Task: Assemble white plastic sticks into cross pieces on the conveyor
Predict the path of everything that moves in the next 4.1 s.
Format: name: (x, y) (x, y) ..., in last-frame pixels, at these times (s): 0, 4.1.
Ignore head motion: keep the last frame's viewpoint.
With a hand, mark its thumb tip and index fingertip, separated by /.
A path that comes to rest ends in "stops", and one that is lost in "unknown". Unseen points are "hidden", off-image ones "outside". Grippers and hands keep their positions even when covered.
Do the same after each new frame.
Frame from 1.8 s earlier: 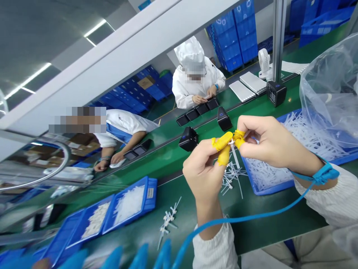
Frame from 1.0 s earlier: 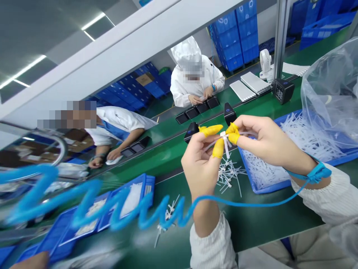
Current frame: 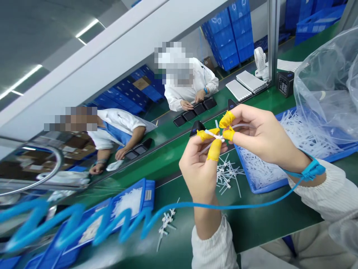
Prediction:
white plastic cross piece: (220, 138) (242, 138)
left hand: (219, 138)/(214, 136) (227, 128)/(230, 130)

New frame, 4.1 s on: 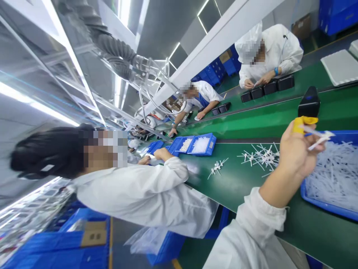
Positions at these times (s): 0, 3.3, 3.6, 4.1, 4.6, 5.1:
white plastic cross piece: (323, 137) (308, 131) (329, 123) (349, 121) (346, 118) (344, 117)
thin white plastic stick: hidden (309, 118) (347, 101) outside outside outside
left hand: (306, 118)/(309, 122) (323, 131)/(292, 105) (345, 125)/(296, 111) outside/(335, 114) (356, 114)/(337, 116) outside/(336, 117)

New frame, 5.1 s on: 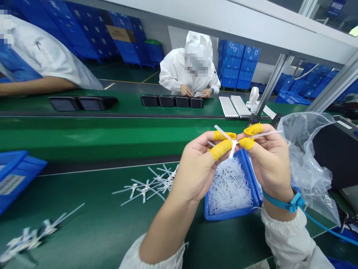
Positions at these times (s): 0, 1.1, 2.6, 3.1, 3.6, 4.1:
white plastic cross piece: (233, 143) (243, 149) (236, 143) (234, 143) (236, 143) (199, 144)
thin white plastic stick: (261, 135) (272, 139) (266, 142) (265, 142) (265, 151) (224, 151)
left hand: (240, 142)/(229, 142) (249, 152)/(237, 150) (249, 149)/(238, 141) (245, 147)/(235, 143) (244, 151)/(236, 149) (202, 150)/(198, 145)
right hand: (240, 140)/(249, 134) (247, 148)/(257, 140) (242, 146)/(247, 137) (241, 147)/(246, 139) (238, 151)/(247, 144) (239, 153)/(238, 142)

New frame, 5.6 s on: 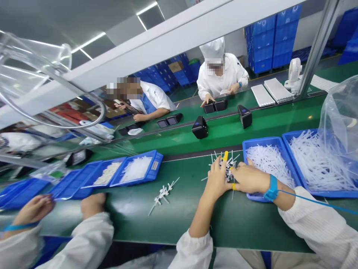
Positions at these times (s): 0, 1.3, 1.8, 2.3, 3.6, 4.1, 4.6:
large bunch of white cross pieces: (228, 170) (217, 168) (222, 170) (221, 166) (219, 168) stops
left hand: (235, 183)/(227, 157) (222, 165)/(221, 158) (230, 173)/(224, 160) (222, 166)/(222, 158) (207, 161)/(222, 158) (191, 163)/(207, 148) (218, 177)/(217, 150)
right hand: (233, 184)/(233, 175) (254, 163)/(244, 148) (248, 172)/(239, 161) (241, 174)/(236, 166) stops

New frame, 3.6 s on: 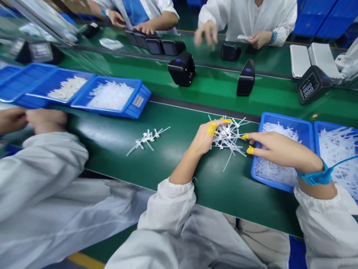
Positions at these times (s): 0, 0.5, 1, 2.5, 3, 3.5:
large bunch of white cross pieces: (227, 136) (228, 136) (228, 136) (240, 144) (228, 130) (228, 131)
left hand: (216, 121)/(229, 125) (195, 115)/(216, 106) (224, 146)/(228, 114) (235, 152)/(245, 138) (231, 135)/(229, 126) (236, 132)/(232, 119)
right hand: (249, 150)/(242, 140) (248, 150)/(242, 139) (249, 150)/(243, 139) (250, 153)/(243, 147) (344, 150)/(320, 126) outside

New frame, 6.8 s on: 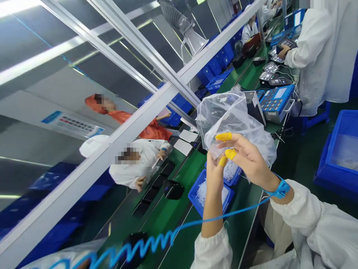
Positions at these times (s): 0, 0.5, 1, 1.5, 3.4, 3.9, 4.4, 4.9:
small bunch of white cross pieces: outside outside outside outside hidden hidden (179, 241) (179, 241)
clear plastic bag: (235, 126) (222, 95) (229, 126) (203, 149) stops
white plastic cross piece: hidden hidden hidden hidden hidden hidden (188, 206) (190, 198)
left hand: (229, 154)/(218, 144) (200, 92)/(198, 89) (189, 248)/(182, 242) outside unknown
right hand: (227, 152)/(218, 140) (227, 135)/(235, 112) (231, 141)/(232, 132) (219, 178)/(218, 176) (211, 197)/(206, 198) (206, 199)/(205, 198) (193, 198)/(192, 199) (192, 196)/(193, 195)

